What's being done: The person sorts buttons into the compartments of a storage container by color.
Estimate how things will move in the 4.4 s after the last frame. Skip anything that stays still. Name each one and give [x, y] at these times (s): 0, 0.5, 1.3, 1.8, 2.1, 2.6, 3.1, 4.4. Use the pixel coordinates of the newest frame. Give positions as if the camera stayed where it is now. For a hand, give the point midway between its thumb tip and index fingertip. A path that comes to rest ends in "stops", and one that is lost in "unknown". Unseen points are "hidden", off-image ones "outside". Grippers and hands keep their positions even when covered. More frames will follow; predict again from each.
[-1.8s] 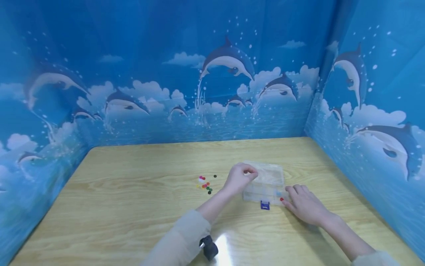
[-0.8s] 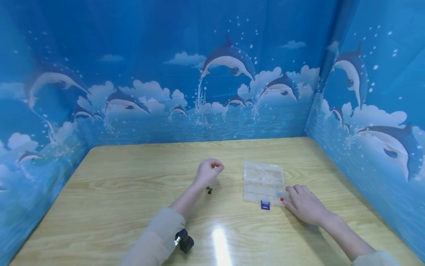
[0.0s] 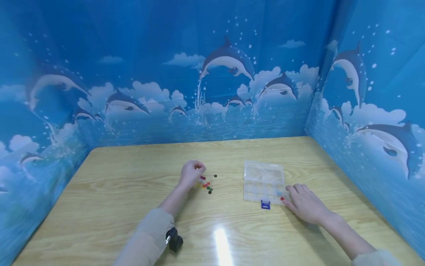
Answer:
red button: [204, 178] [204, 178] [204, 178] [205, 178] [205, 178] [204, 179] [205, 175] [240, 177]
left hand: [204, 169] [201, 172] [204, 177] [204, 179] [204, 180] [203, 180] [204, 176] [239, 177]

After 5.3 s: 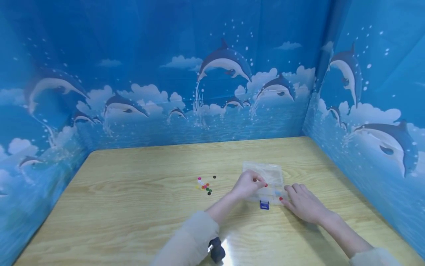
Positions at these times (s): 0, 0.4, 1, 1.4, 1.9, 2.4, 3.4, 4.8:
red button: [266, 185] [274, 188] [277, 190] [280, 193] [278, 196] stops
left hand: [265, 185] [273, 188] [276, 190] [280, 193] [280, 191] [263, 180] [212, 167] [203, 187]

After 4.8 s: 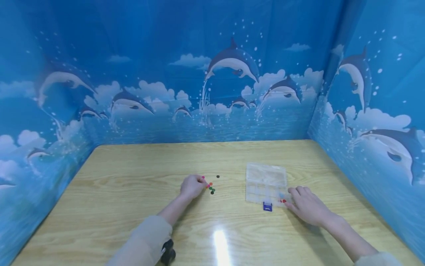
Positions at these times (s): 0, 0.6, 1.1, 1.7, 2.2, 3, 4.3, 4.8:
orange button: [207, 187] [207, 187] [206, 185] [206, 180] [212, 176] [242, 179] [274, 190] [269, 196]
left hand: [206, 186] [207, 187] [206, 186] [205, 181] [211, 177] [241, 179] [273, 190] [273, 190]

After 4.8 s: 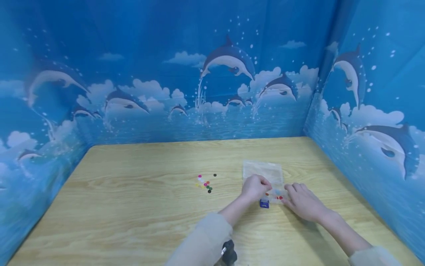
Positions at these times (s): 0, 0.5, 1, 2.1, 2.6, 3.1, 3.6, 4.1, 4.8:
left hand: [270, 188] [257, 180] [235, 172] [208, 174] [206, 178] [207, 182] [207, 184] [207, 183] [209, 179]

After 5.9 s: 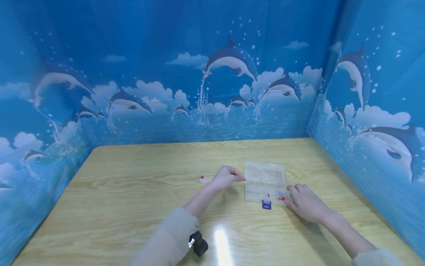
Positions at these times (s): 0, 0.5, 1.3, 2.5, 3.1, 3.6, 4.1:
orange button: [244, 180] [261, 186] [271, 189] [270, 193] [269, 196] stops
left hand: [243, 180] [260, 187] [271, 190] [272, 190] [260, 182] [242, 174] [229, 170]

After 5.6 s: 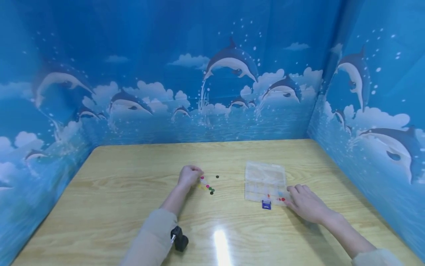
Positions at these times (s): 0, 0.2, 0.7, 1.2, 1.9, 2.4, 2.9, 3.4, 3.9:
pink button: [202, 177] [202, 177] [203, 177] [203, 178] [203, 178] [202, 175] [215, 174] [227, 175] [238, 176]
left hand: [201, 173] [201, 175] [201, 178] [201, 179] [200, 179] [200, 175] [213, 174] [226, 174] [238, 176]

